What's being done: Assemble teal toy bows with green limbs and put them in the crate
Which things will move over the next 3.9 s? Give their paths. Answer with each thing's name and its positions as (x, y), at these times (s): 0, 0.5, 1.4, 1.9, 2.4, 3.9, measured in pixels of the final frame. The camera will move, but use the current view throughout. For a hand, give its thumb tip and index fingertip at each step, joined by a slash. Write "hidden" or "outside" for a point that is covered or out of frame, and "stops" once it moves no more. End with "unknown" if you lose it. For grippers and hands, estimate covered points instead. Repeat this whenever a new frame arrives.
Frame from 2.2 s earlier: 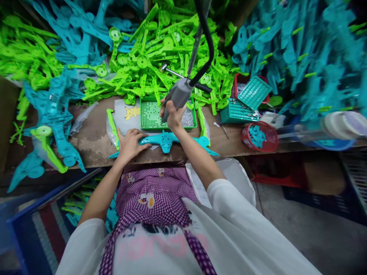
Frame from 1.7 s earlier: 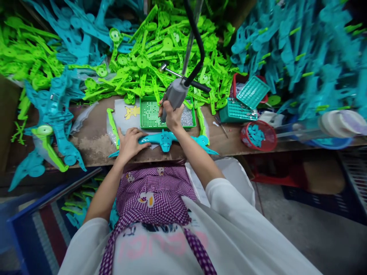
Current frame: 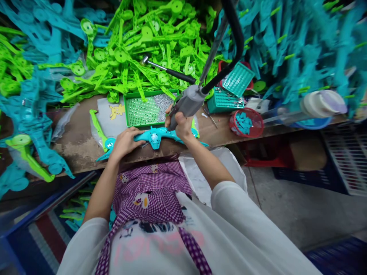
grey electric screwdriver: (188, 104) (189, 87) (183, 74) (220, 105) (216, 105) (165, 80)
right hand: (176, 113)/(166, 115) (171, 94)/(159, 100) (176, 82)/(164, 86) (208, 115)/(186, 112) (207, 116)/(188, 114) (156, 80)/(150, 86)

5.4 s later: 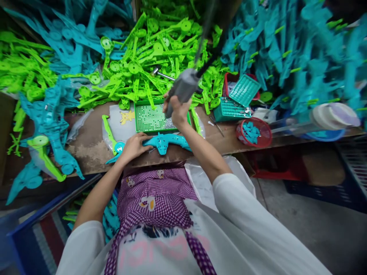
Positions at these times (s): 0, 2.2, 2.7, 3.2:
grey electric screwdriver: (182, 90) (173, 87) (171, 88) (266, 108)
left hand: (152, 147)/(154, 138) (204, 147)/(207, 153) unknown
right hand: (179, 98)/(169, 101) (165, 88)/(157, 96) (164, 91)/(156, 96) (254, 112)/(220, 111)

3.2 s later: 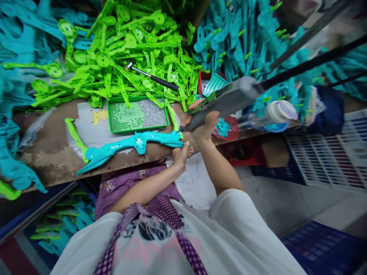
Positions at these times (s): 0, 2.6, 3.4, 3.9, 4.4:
grey electric screwdriver: (225, 102) (220, 89) (222, 129) (222, 136) (222, 133)
right hand: (214, 106)/(188, 105) (195, 93)/(174, 97) (199, 126)/(188, 125) (200, 131)/(190, 129) (202, 127)/(191, 125)

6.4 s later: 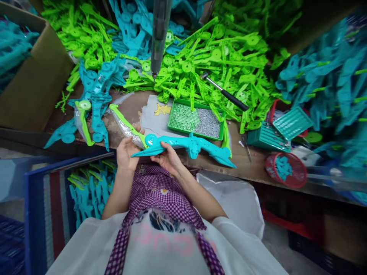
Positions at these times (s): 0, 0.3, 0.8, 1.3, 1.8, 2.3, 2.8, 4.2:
teal toy bow with green limbs: (193, 145) (195, 145) (199, 147) (192, 147) (190, 146) (201, 135) (202, 138) (189, 136)
left hand: (134, 136)/(135, 132) (133, 129)/(135, 130) (141, 127)/(141, 127) (142, 119)/(140, 117) (140, 119)/(137, 115) (150, 117)/(141, 111) (256, 169)/(244, 165) (190, 141)/(197, 133)
right hand: (159, 142)/(154, 145) (159, 141)/(155, 148) (161, 141)/(159, 149) (200, 151)/(197, 148) (229, 136)/(238, 136) (289, 129)/(282, 136) (315, 140)/(296, 143) (296, 168)/(274, 161)

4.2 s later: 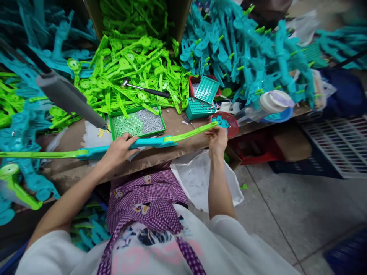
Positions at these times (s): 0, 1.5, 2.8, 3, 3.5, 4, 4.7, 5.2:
teal toy bow with green limbs: (133, 144) (129, 146) (128, 147) (131, 147) (131, 147) (128, 150) (133, 158) (134, 148)
left hand: (137, 147)/(139, 138) (136, 149)/(139, 140) (137, 149)/(139, 138) (137, 150)/(139, 139) (137, 151)/(137, 139) (95, 158)/(93, 147) (121, 167)/(123, 153) (125, 157)/(125, 158)
right hand: (216, 126)/(205, 126) (171, 139)/(173, 138) (169, 116)/(170, 119) (173, 126)/(174, 127) (146, 129)/(143, 126) (139, 153)/(137, 147) (147, 160)/(140, 155) (159, 145)/(155, 139)

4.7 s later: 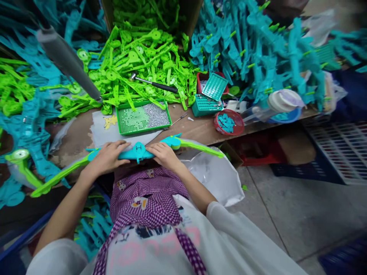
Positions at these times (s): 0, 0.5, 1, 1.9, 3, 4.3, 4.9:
teal toy bow with green limbs: (139, 151) (141, 141) (140, 144) (140, 142) (140, 142) (146, 148) (146, 149)
small hammer with black handle: (154, 84) (154, 84) (154, 84) (154, 84) (154, 84) (153, 81) (195, 159)
left hand: (127, 159)/(129, 146) (132, 149)/(131, 151) (134, 149)/(135, 148) (133, 149)/(135, 147) (134, 149)/(136, 148) (140, 157)/(147, 147) (137, 158)/(148, 150)
right hand: (152, 154)/(145, 148) (166, 139)/(162, 133) (203, 120)/(201, 121) (186, 147)/(185, 145) (156, 133)/(157, 136) (148, 77)/(151, 74) (194, 164)/(192, 152)

